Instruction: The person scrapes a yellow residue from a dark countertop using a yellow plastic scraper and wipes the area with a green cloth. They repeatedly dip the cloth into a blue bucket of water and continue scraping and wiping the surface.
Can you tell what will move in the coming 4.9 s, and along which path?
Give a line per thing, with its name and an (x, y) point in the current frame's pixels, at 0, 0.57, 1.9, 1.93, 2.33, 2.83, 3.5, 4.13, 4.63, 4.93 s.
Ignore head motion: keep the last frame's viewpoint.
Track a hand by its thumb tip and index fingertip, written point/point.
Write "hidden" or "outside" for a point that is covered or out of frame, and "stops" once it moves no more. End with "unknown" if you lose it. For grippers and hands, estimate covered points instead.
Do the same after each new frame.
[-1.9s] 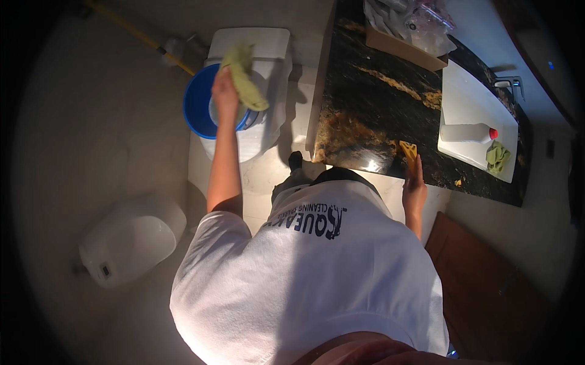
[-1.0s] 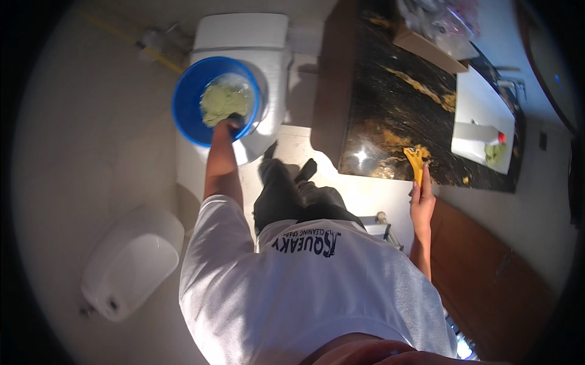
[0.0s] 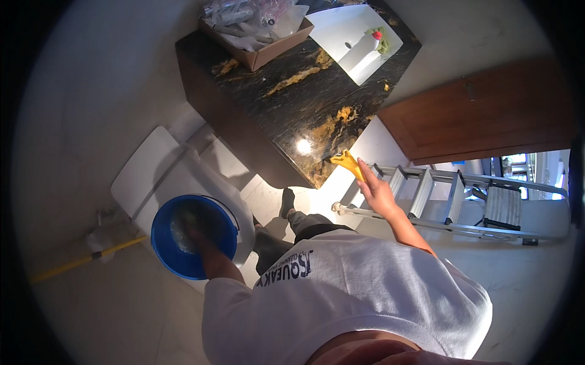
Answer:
light green cloth: hidden hidden (210, 225) (210, 225) (210, 225) (210, 225) (210, 225) (192, 226) (180, 254) (183, 258)
yellow plastic scraper: (351, 165) (340, 160) (352, 135) (353, 133) (357, 130) (357, 130) (345, 112) (351, 119) stops
dark green scouring pad: hidden hidden (184, 239) (186, 226) (310, 163) (272, 133) (171, 250) hidden hidden hidden
left hand: (196, 217)/(185, 216) (191, 222)/(181, 220) (186, 229)/(183, 227) (186, 226)/(181, 222) (299, 174)/(312, 151) (279, 149)/(279, 126) (171, 240)/(161, 236) (195, 227)/(192, 225) (189, 240)/(183, 239) (189, 244)/(175, 238)
right hand: (358, 183)/(361, 158) (350, 174)/(348, 151) (357, 150)/(358, 130) (358, 149)/(360, 129) (364, 148)/(366, 128) (364, 146)/(365, 128) (351, 120)/(353, 102) (247, 217)/(227, 208) (186, 243)/(181, 236) (180, 251)/(178, 244)

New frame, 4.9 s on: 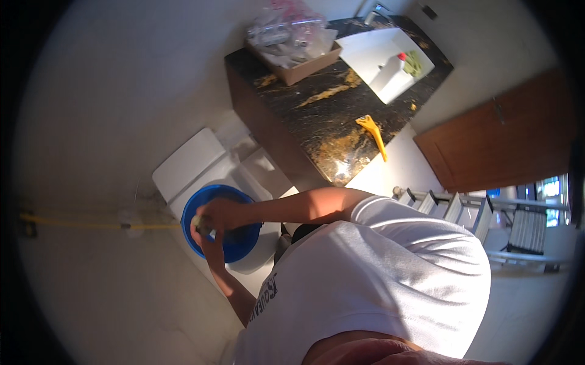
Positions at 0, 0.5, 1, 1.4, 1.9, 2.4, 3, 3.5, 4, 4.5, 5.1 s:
light green cloth: (205, 224) (213, 220) (209, 228) (214, 226) hidden hidden (220, 215) (329, 125) (333, 103) (311, 103) (310, 103)
yellow plastic scraper: (375, 133) (375, 133) (375, 133) (375, 133) (375, 133) (375, 133) (375, 133) (369, 127) (399, 122) (348, 142) (340, 137)
left hand: (215, 228)/(204, 221) (213, 227)/(210, 220) (181, 243)/(193, 224) (190, 233)/(198, 219) (210, 218)/(215, 214) (226, 230)/(227, 230) (178, 213)/(196, 212) (321, 112)/(300, 97) (345, 108)/(340, 100) (304, 117)/(292, 107) (310, 120)/(304, 115)
right hand: (205, 227)/(205, 223) (219, 217)/(219, 211) (210, 202)/(207, 215) (213, 209)/(212, 222) (209, 242)/(207, 235) (214, 252)/(212, 247) (234, 194)/(237, 199) (367, 134)/(374, 121) (400, 132)/(404, 120) (356, 160)/(352, 145) (343, 147)/(337, 137)

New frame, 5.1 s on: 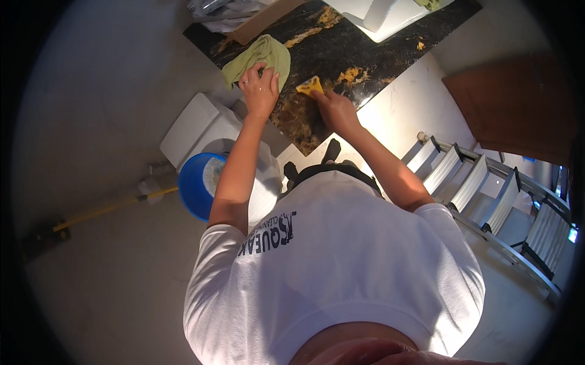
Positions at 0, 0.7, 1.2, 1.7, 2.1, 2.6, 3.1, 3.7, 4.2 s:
light green cloth: (261, 62) (259, 70) (252, 64) (251, 68) (260, 74) (253, 73) (241, 71) stops
yellow plastic scraper: (314, 89) (315, 88) (303, 79) (299, 77) (303, 74) (298, 77) (290, 83) (299, 105) (289, 102)
left hand: (278, 76)/(271, 70) (266, 59)/(260, 52) (258, 56)/(242, 49) (252, 57)/(248, 52) (286, 81)/(293, 70) (278, 79)/(280, 67) (251, 69)/(246, 62) stops
right hand: (320, 100)/(312, 90) (321, 99)/(311, 90) (309, 90)/(303, 83) (310, 91)/(300, 81) (310, 90)/(299, 80) (301, 89)/(295, 76) (296, 98)/(290, 85) (306, 117)/(296, 105) (297, 117)/(287, 105)

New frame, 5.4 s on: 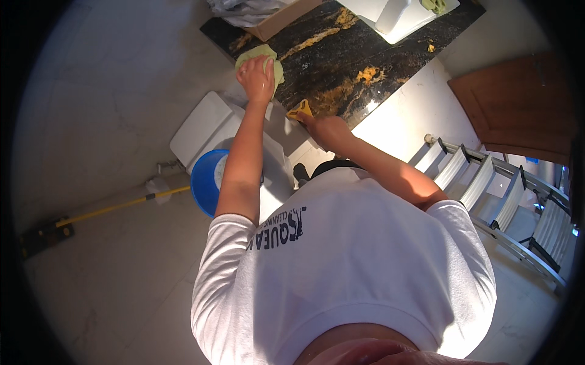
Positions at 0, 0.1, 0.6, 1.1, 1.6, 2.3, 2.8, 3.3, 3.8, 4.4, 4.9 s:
light green cloth: (261, 66) (261, 66) (260, 67) (260, 67) (260, 68) (360, 103) (307, 67) (363, 118) (286, 80) (292, 80) (285, 77)
yellow plastic scraper: (303, 113) (295, 105) (303, 96) (321, 107) (334, 117) (431, 107) (437, 104) (427, 95) (367, 115) (363, 104) (365, 111)
left hand: (271, 62)/(266, 57) (272, 62)/(266, 57) (271, 62)/(266, 57) (271, 62)/(267, 57) (267, 61)/(265, 56) (343, 70)/(349, 85) (327, 58)/(301, 33) (373, 136)/(386, 120) (301, 79)/(280, 51) (321, 94)/(297, 53) (307, 79)/(290, 53)
right hand: (310, 128)/(301, 118) (302, 120)/(294, 109) (310, 112)/(301, 97) (330, 125)/(318, 107) (339, 134)/(331, 118) (428, 115)/(434, 98) (435, 116)/(441, 100) (424, 106)/(432, 92) (374, 134)/(372, 116) (370, 128)/(369, 110) (369, 129)/(366, 109)

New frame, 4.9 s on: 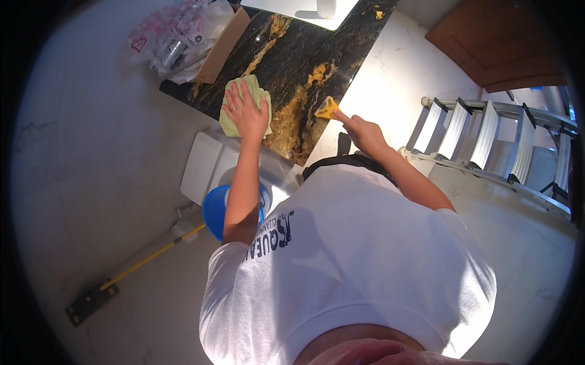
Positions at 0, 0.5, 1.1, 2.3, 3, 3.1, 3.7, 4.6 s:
yellow plastic scraper: (331, 110) (328, 109) (331, 94) (339, 77) (351, 72) (352, 73) (357, 69) (356, 57)
left hand: (268, 99)/(241, 82) (271, 95)/(225, 87) (267, 96)/(232, 86) (264, 95)/(229, 88) stops
right hand: (342, 125)/(330, 108) (341, 124)/(329, 107) (348, 115)/(338, 97) (355, 95)/(345, 78) (368, 93)/(359, 76) (368, 93)/(359, 75) (368, 84)/(358, 66) (370, 73)/(360, 56)

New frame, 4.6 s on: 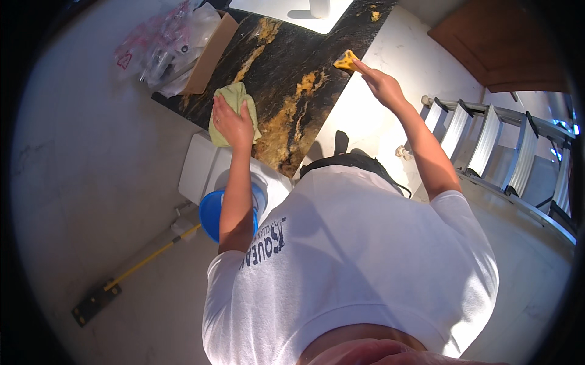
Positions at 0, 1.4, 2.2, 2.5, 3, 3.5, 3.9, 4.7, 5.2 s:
light green cloth: (234, 114) (238, 159) (234, 114) (234, 114) (233, 114) hidden hidden (234, 112) (233, 112)
yellow plastic scraper: (349, 62) (323, 128) (300, 124) (312, 132) (303, 128) (292, 126) (303, 139) (298, 145) (297, 149)
left hand: (246, 102)/(220, 95) (246, 161)/(227, 153) (248, 104)/(235, 90) stops
right hand: (364, 79)/(353, 61) (340, 144)/(332, 120) (317, 141)/(309, 121) (324, 145)/(315, 125) (316, 142)/(308, 122) (314, 144)/(305, 123) (323, 157)/(315, 137) (319, 164)/(310, 144) (316, 164)/(306, 144)

